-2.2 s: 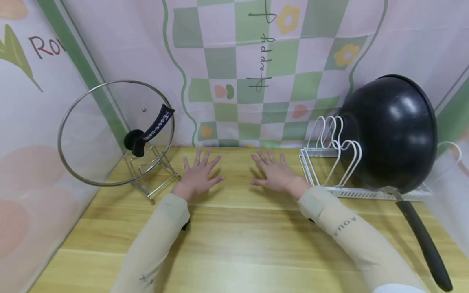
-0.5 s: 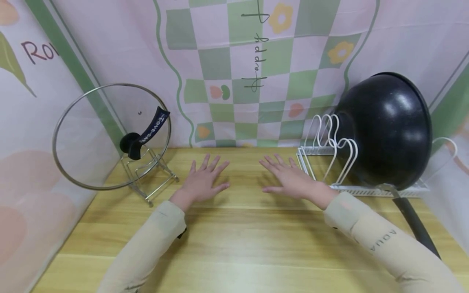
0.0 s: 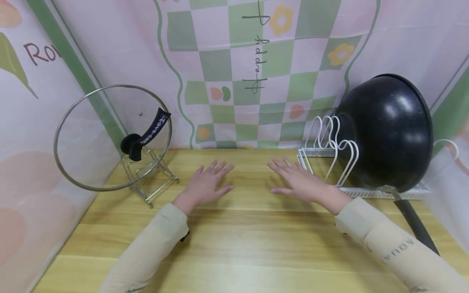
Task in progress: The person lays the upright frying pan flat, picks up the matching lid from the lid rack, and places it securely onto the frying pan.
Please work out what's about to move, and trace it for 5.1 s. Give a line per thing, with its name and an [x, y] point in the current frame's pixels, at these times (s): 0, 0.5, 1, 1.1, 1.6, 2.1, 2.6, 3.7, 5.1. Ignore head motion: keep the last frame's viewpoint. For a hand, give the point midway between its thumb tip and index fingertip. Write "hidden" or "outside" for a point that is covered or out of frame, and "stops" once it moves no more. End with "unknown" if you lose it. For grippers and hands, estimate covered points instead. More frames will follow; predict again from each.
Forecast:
left hand: [243, 175] [247, 176] [252, 176] [253, 176] [256, 174] [265, 174] [274, 175] [291, 177] [314, 180]
right hand: [280, 176] [289, 178] [297, 177] [298, 177] [306, 173] [315, 170] [328, 164] [349, 154] [346, 147]

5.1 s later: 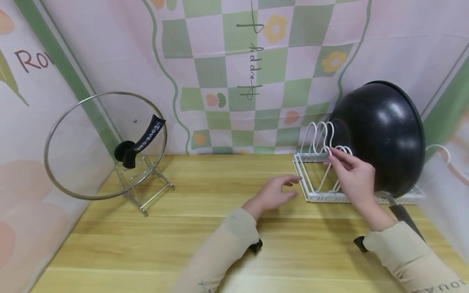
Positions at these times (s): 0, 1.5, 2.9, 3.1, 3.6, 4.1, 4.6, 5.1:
left hand: [310, 185] [333, 185] [333, 185] [333, 185] [330, 184] [328, 183] stops
right hand: [340, 153] [340, 153] [338, 153] [337, 153] [334, 151] [331, 150] stops

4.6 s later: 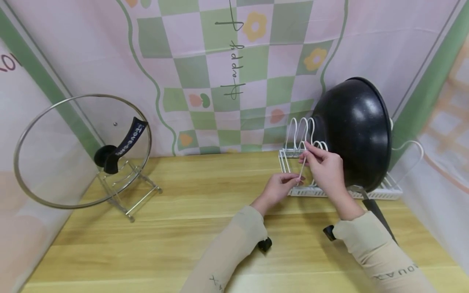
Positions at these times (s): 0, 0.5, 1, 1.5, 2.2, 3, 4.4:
black frying pan: [352, 137] [350, 137] [349, 138] [347, 138] [344, 138] [341, 138] [336, 137]
left hand: [311, 178] [309, 178] [307, 177] [306, 177] [302, 177] [299, 176] [294, 174]
right hand: [314, 146] [312, 146] [310, 146] [306, 146] [302, 145] [299, 144] [295, 142]

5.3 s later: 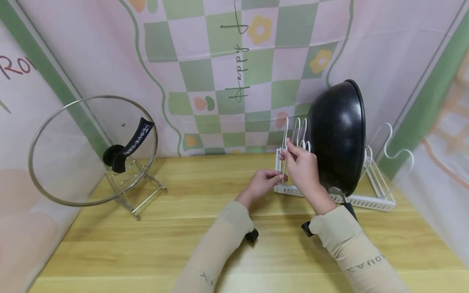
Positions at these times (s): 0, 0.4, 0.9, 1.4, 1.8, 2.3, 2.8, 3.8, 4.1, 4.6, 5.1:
white wire pan rack: [333, 173] [330, 172] [329, 172] [328, 173] [329, 173] [328, 173] [327, 173] [324, 174] [323, 173] stops
black frying pan: [337, 140] [335, 140] [333, 139] [331, 140] [330, 140] [327, 140] [325, 140] [321, 141] [319, 140] [317, 140] [315, 140]
left hand: [295, 176] [293, 175] [291, 175] [290, 174] [289, 175] [288, 174] [286, 173] [282, 172] [282, 170] [280, 170] [278, 169]
right hand: [295, 144] [293, 145] [291, 145] [290, 144] [291, 144] [289, 144] [286, 143] [282, 142] [281, 141] stops

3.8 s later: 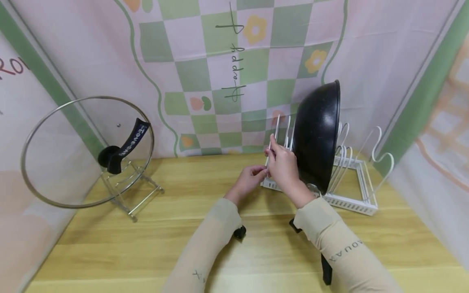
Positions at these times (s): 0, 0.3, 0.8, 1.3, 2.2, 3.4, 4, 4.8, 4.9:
black frying pan: [317, 139] [315, 139] [313, 139] [311, 138] [309, 137] stops
left hand: [279, 170] [278, 169] [277, 168] [274, 167] [273, 167] [271, 166] stops
right hand: [279, 141] [278, 140] [276, 140] [275, 139] [274, 138] [271, 137] stops

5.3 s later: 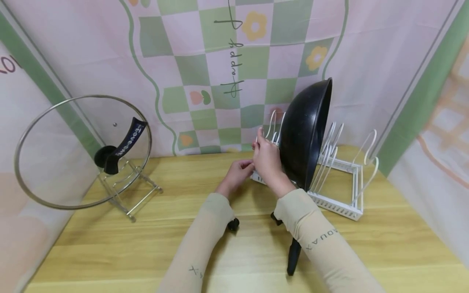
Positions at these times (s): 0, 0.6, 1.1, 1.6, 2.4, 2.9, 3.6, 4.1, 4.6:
right hand: [267, 133] [264, 134] [263, 135] [260, 136] [259, 138] [258, 142] [256, 147] [251, 158] [255, 169]

